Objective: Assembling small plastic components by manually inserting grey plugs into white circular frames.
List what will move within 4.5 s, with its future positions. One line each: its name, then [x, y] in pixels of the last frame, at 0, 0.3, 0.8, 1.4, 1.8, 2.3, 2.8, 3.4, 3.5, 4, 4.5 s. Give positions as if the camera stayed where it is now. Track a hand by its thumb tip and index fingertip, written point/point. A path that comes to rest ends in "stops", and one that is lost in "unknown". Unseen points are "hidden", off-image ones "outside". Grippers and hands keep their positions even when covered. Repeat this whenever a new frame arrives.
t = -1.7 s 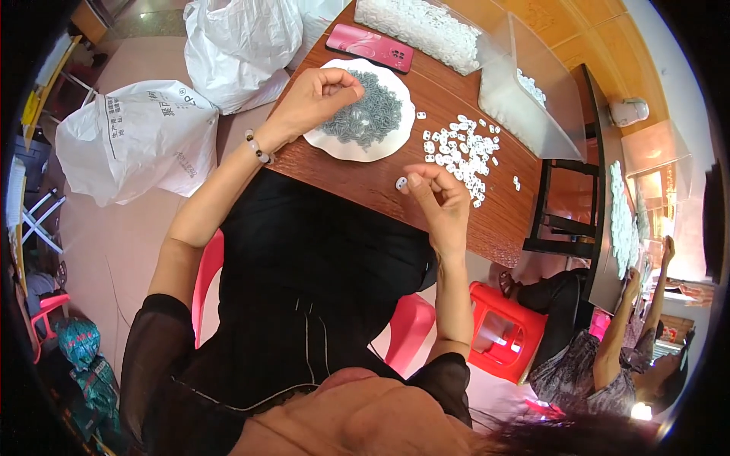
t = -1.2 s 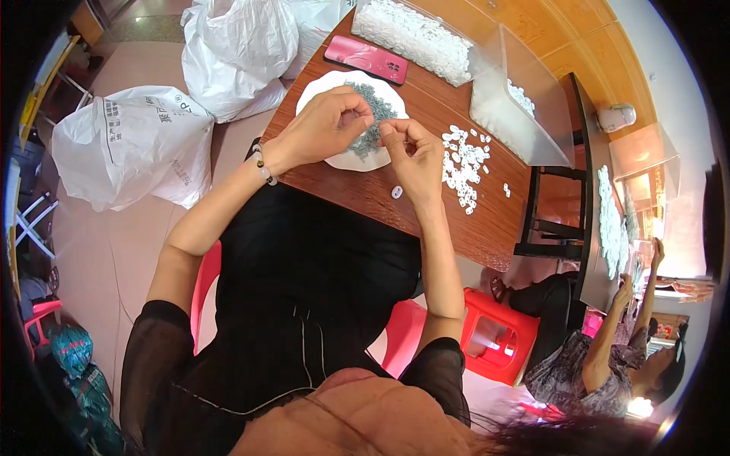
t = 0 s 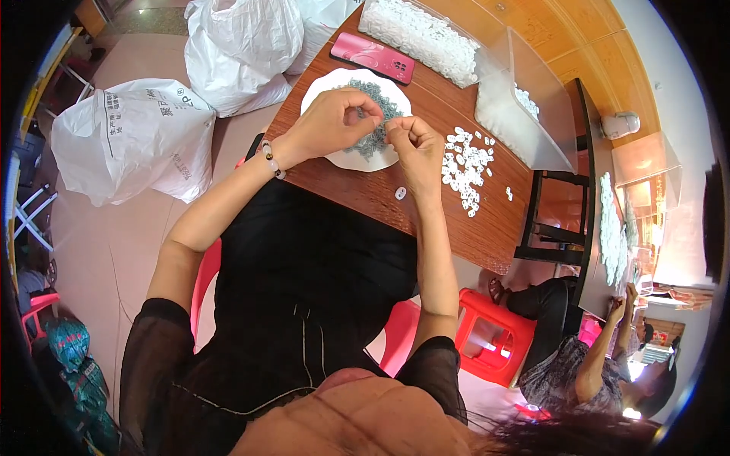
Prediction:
left hand: [377, 120]/[373, 117] [382, 117]/[373, 125] [381, 124]/[380, 127] [377, 129]/[375, 126] [368, 117]/[363, 114] [368, 126]/[367, 120] [375, 137]/[372, 136] [382, 198]/[380, 198] [381, 203]/[377, 203] [392, 203]/[389, 207] [387, 206]/[382, 210]
right hand: [390, 125]/[387, 128] [385, 131]/[389, 129] [389, 128]/[393, 127] [387, 127]/[388, 128] [386, 129]/[389, 130] [380, 130]/[385, 131] [385, 138]/[387, 130] [386, 198]/[392, 188] [385, 202]/[391, 194] [396, 206]/[403, 204] [391, 209]/[396, 205]

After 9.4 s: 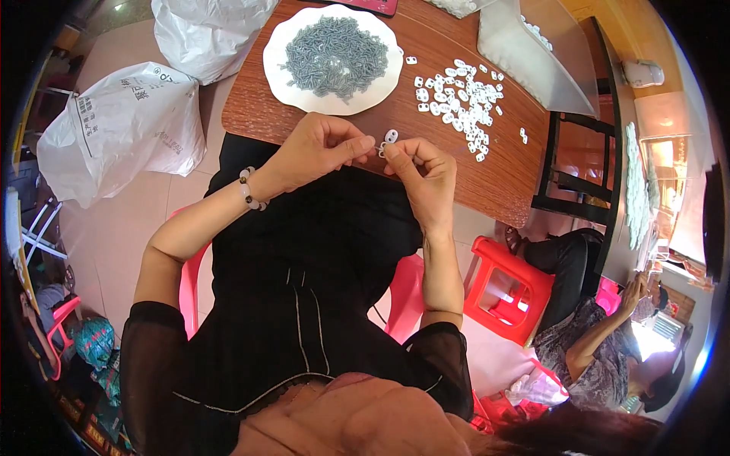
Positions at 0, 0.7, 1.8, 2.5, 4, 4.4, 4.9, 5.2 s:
small white plastic inner frame: [383, 149] [379, 153] [462, 140] [429, 148] [411, 148] [409, 149] [407, 149] [403, 150]
small grey spring plug: [376, 147] [376, 152] [455, 134] [421, 142] [404, 145] stops
left hand: [371, 140]/[370, 154] [368, 154]/[369, 158] [392, 140]/[393, 130] [383, 135]/[395, 132] [386, 138]/[391, 137] stops
right hand: [389, 148]/[386, 154] [384, 151]/[382, 157] [470, 142]/[462, 143] [439, 148]/[432, 151] [417, 148]/[415, 157] [415, 147]/[414, 156] stops

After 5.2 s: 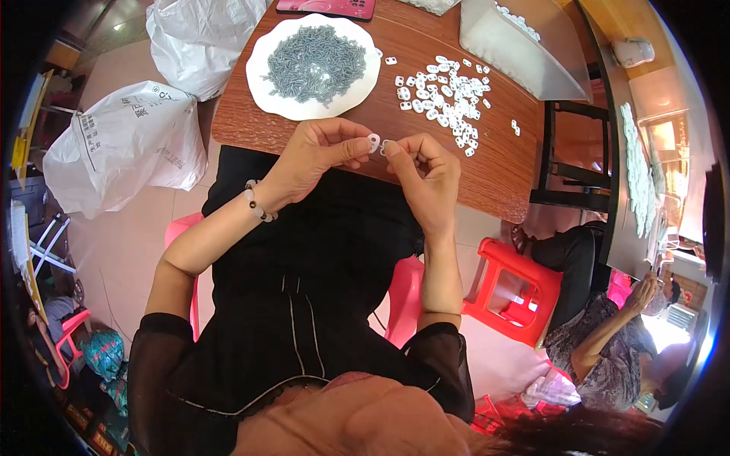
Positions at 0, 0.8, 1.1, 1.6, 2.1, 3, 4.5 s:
white oval two-hole plastic shell: [374, 142] [383, 160] [388, 159] [397, 154] [399, 155] [405, 167] [407, 139]
small white plastic inner frame: [384, 148] [387, 168] [391, 166] [399, 161] [402, 161] hidden [409, 142]
left hand: [364, 142]/[372, 139] [372, 157]/[375, 166] [378, 156]/[379, 165] [389, 151]/[388, 166] [394, 152]/[390, 170] [393, 162]/[390, 179] [396, 126]/[398, 150]
right hand: [390, 147]/[392, 154] [378, 179]/[375, 144] [384, 178]/[380, 141] [391, 174]/[385, 138] [391, 171]/[389, 139] [389, 177]/[387, 147] [406, 146]/[396, 118]

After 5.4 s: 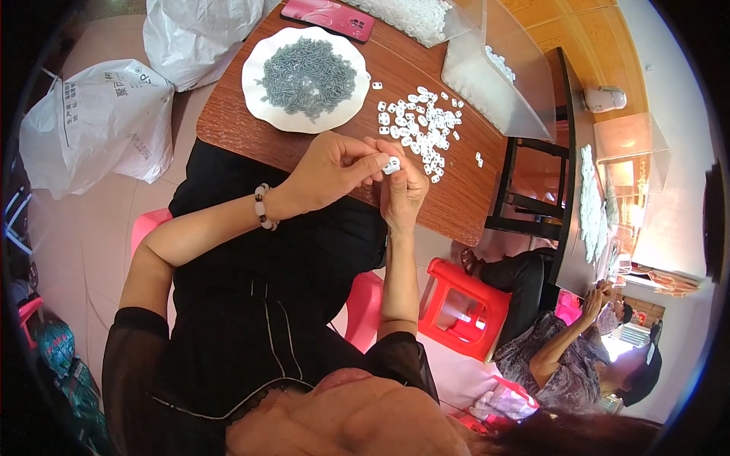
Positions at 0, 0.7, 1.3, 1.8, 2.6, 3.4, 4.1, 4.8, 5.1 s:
white oval two-hole plastic shell: [391, 165] [522, 26] hidden hidden hidden hidden hidden hidden hidden
small white plastic inner frame: [392, 168] [523, 27] hidden hidden hidden hidden hidden hidden hidden
handful of white plastic shells: hidden hidden hidden hidden hidden hidden outside [455, 29] [399, 112]
left hand: [383, 161]/[384, 170] [519, 40]/[507, 33] [426, 106]/[420, 107] [312, 153]/[312, 152] outside [388, 18]/[389, 7] outside [474, 44]/[458, 41] [417, 114]/[398, 107]
right hand: [401, 174]/[378, 142] [437, 165]/[415, 150] [434, 148]/[422, 147] [414, 151]/[410, 153] [377, 162]/[382, 161] [383, 155]/[387, 154] [385, 156]/[390, 153] [380, 156]/[384, 156] [372, 159]/[375, 158]

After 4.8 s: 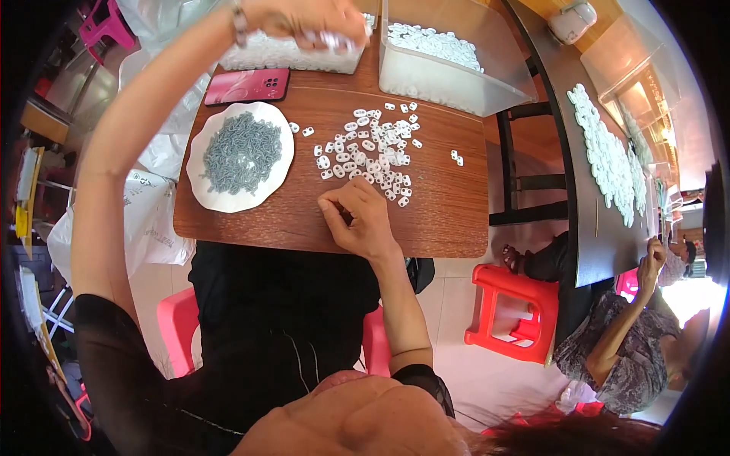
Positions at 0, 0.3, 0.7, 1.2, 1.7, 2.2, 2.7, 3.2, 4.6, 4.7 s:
handful of white plastic shells: [331, 41] [340, 148] [348, 152] stops
handful of white plastic shells: hidden hidden hidden hidden hidden hidden hidden [245, 42] outside outside
left hand: [362, 42]/[352, 48] [361, 140]/[343, 140] [380, 144]/[366, 129] [347, 129]/[364, 127] [371, 132]/[377, 128] [254, 24]/[248, 22] [255, 58]/[259, 41] [218, 54]/[256, 58] outside outside
right hand: [327, 203]/[329, 201] [320, 209]/[322, 207] [319, 208]/[321, 206] [320, 207]/[323, 206] [318, 206]/[322, 206] [311, 208]/[314, 207] [318, 205]/[323, 207] [319, 204]/[324, 204] [316, 203]/[319, 202] [330, 201]/[333, 200]

